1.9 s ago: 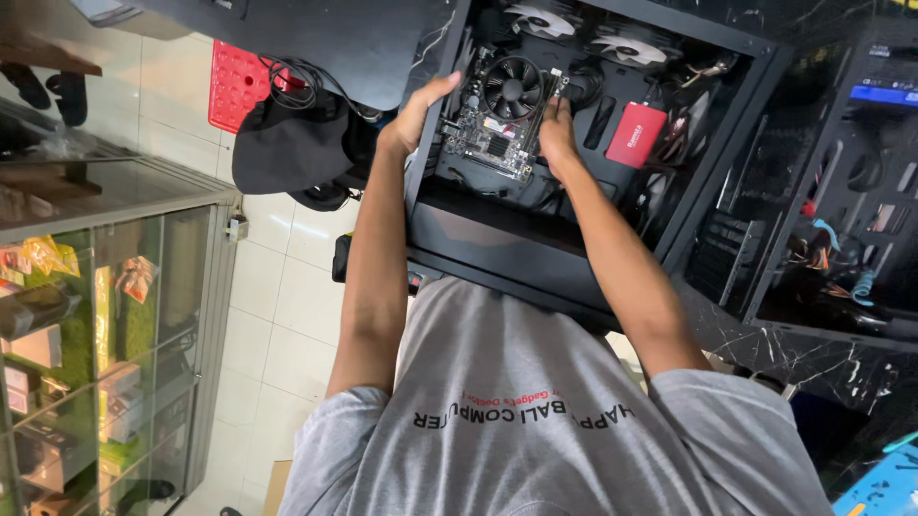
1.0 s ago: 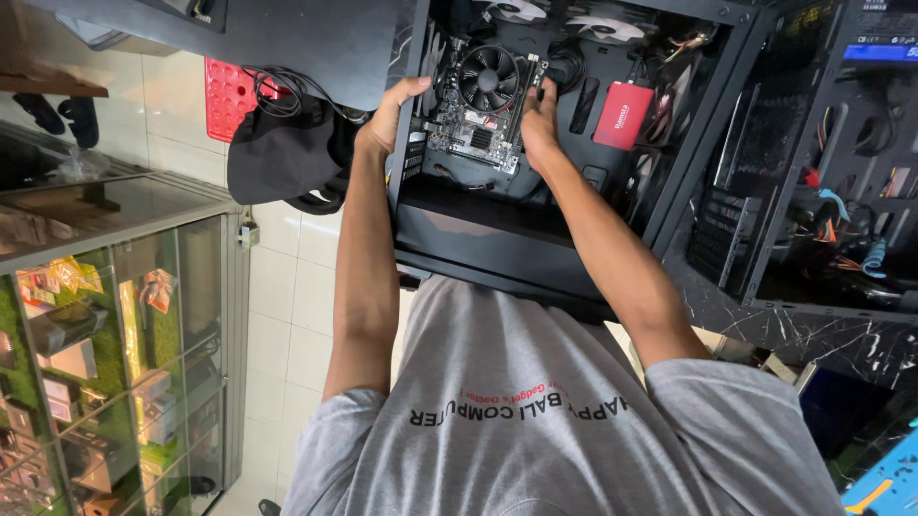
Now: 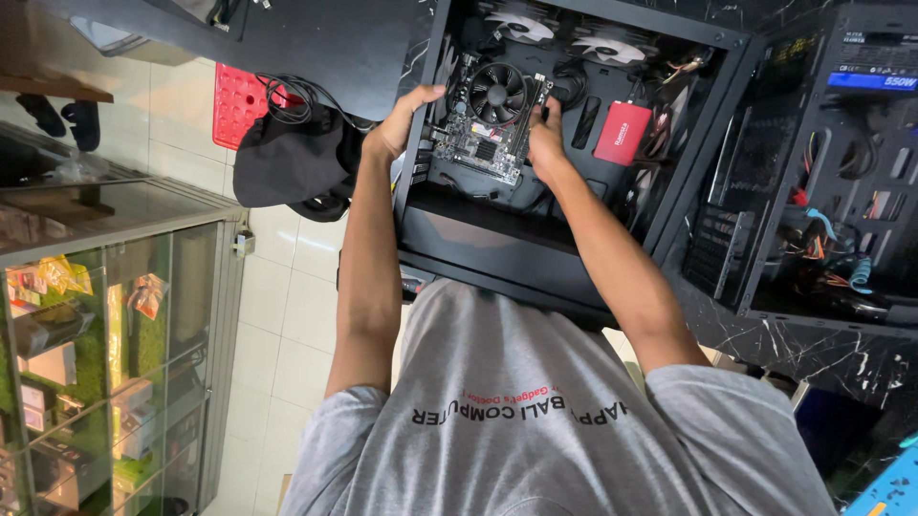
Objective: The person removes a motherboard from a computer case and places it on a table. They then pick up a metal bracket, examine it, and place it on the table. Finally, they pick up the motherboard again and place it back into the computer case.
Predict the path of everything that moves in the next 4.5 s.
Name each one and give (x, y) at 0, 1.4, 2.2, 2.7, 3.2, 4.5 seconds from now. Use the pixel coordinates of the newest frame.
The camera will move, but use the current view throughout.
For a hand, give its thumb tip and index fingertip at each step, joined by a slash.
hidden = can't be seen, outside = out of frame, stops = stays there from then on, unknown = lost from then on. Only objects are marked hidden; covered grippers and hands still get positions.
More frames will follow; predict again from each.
motherboard with black CPU fan: (491, 119) (510, 122) (490, 120) (492, 120) (496, 120) (489, 122)
left hand: (445, 92)/(461, 104) (441, 96)/(448, 88) (441, 95)/(451, 113) (444, 96)/(461, 117) (453, 92)/(471, 107) (445, 89)/(462, 106)
right hand: (539, 104)/(539, 95) (566, 109)/(565, 98) (546, 91)/(549, 79) (548, 91)/(554, 80) (556, 88)/(561, 76) (545, 97)/(553, 85)

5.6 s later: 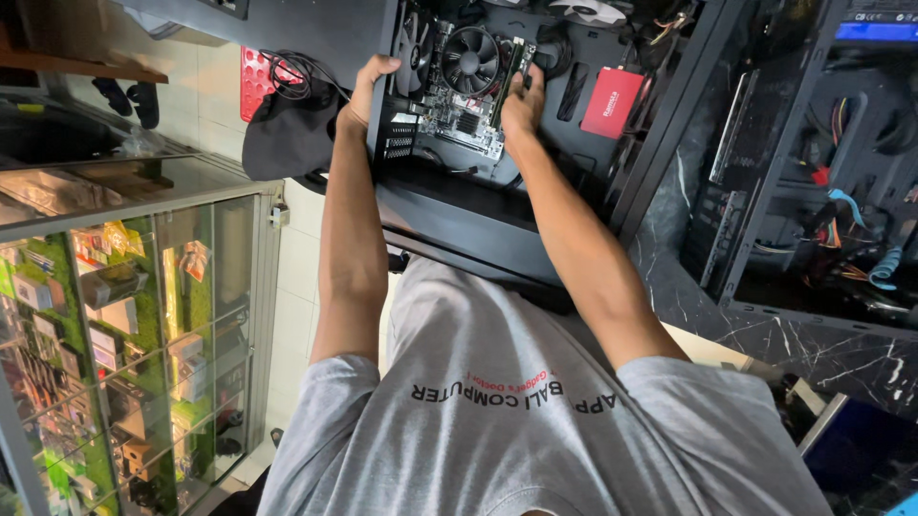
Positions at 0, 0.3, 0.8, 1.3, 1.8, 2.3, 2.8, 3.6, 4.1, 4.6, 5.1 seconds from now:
left hand: (402, 64)/(423, 82) (402, 63)/(425, 81) (404, 59)/(421, 77) (401, 61)/(417, 82) (396, 62)/(416, 83) (398, 63)/(421, 63) (394, 62)/(417, 56) (393, 31)/outside (489, 38)/(471, 19) (479, 34)/(491, 16) (465, 32)/outside
right hand: (524, 63)/(538, 50) (523, 60)/(542, 47) (522, 63)/(540, 48) (517, 69)/(536, 54) (506, 97)/(529, 66) (491, 171)/(519, 163) (523, 124)/(519, 96) (525, 64)/(525, 43) (512, 76)/(534, 53) (513, 91)/(527, 61) (520, 97)/(529, 77)

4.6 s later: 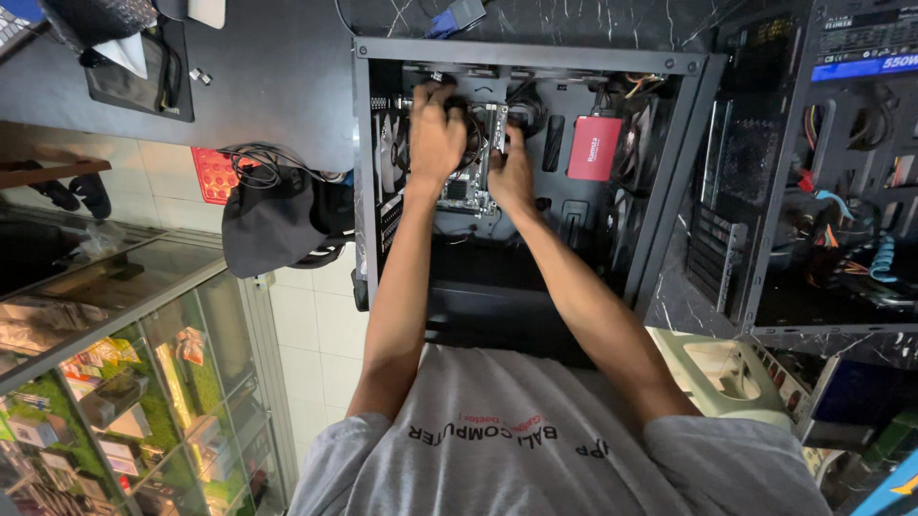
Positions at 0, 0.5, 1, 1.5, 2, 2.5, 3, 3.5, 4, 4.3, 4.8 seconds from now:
left hand: (456, 116)/(462, 92) (443, 122)/(452, 76) (445, 139)/(458, 93) (382, 134)/(347, 117) (384, 141)/(397, 152) (381, 148)/(392, 178) (384, 137)/(394, 178) (389, 133)/(381, 174) (385, 134)/(404, 155) (374, 134)/(406, 150) (383, 134)/(408, 139)

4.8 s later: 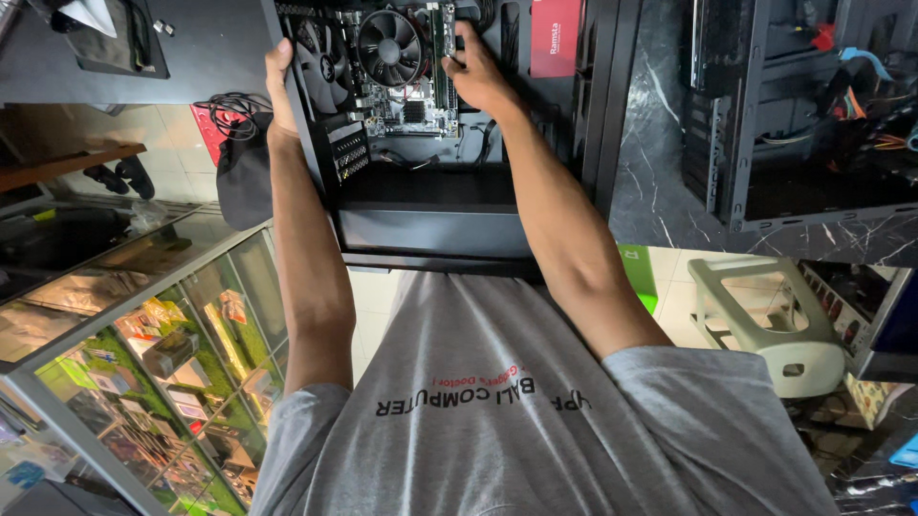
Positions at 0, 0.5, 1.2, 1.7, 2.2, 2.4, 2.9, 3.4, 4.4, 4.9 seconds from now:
motherboard with black CPU fan: (402, 75) (403, 72) (429, 76) (389, 25) (208, 45) (139, 48) (204, 21) (218, 7) stops
left hand: (287, 33)/(326, 41) (282, 36)/(322, 76) (268, 56)/(279, 40) (301, 83)/(278, 22) (110, 118)/(130, 63) (81, 110)/(109, 84) (137, 25)/(151, 20) (165, 18)/(181, 20) (225, 71)/(297, 49) (302, 104)/(295, 46)
right hand: (440, 62)/(446, 17) (431, 42)/(438, 7) (466, 45)/(466, 11) (464, 9)/outside outside outside outside outside outside (317, 33)/(320, 10)

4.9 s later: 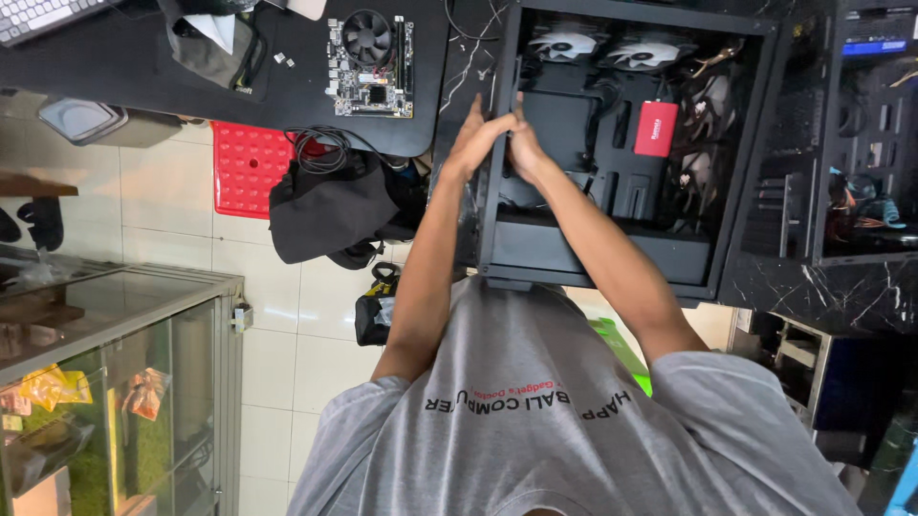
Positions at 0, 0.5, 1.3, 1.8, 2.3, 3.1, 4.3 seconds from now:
silver I/O shield plate: hidden hidden (566, 119) (691, 159) outside outside outside
left hand: (526, 124)/(478, 94) (524, 118)/(481, 96) (551, 106)/(549, 73) (699, 165)/(710, 133) (913, 319)/outside (917, 272)/outside (873, 151)/(771, 148)
right hand: (516, 86)/(495, 78) (512, 95)/(491, 98) (566, 140)/(576, 118) (712, 175)/(708, 167) outside outside (822, 119)/(757, 126)

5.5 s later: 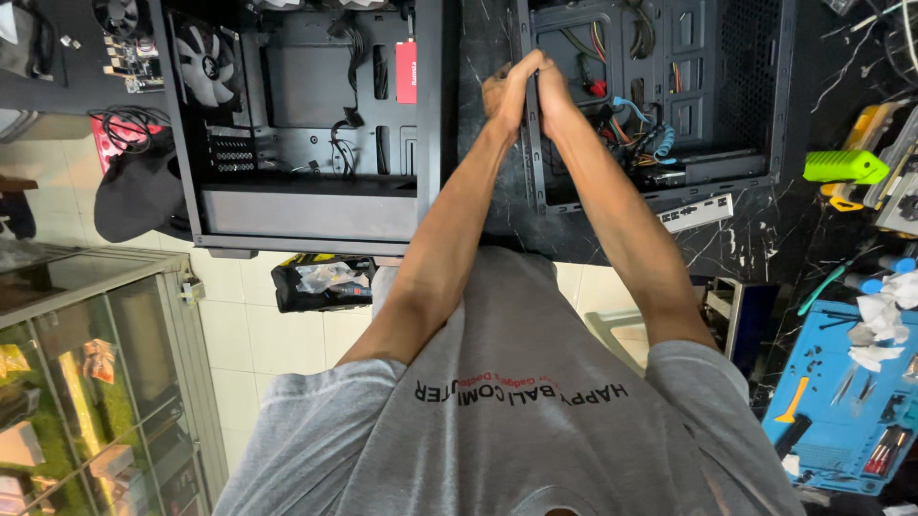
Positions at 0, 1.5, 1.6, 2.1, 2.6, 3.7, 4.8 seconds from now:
left hand: (547, 64)/(523, 70) (544, 22)/(506, 23) (547, 30)/(517, 17) (543, 32)/(534, 18) (542, 35)/(541, 38) (85, 19)/(90, 7) (179, 84)/(218, 62)
right hand: (531, 45)/(510, 62) (530, 35)/(506, 57) (529, 36)/(505, 58) (530, 31)/(506, 52) (526, 37)/(529, 24) (280, 96)/(270, 89) (227, 64)/(236, 36)

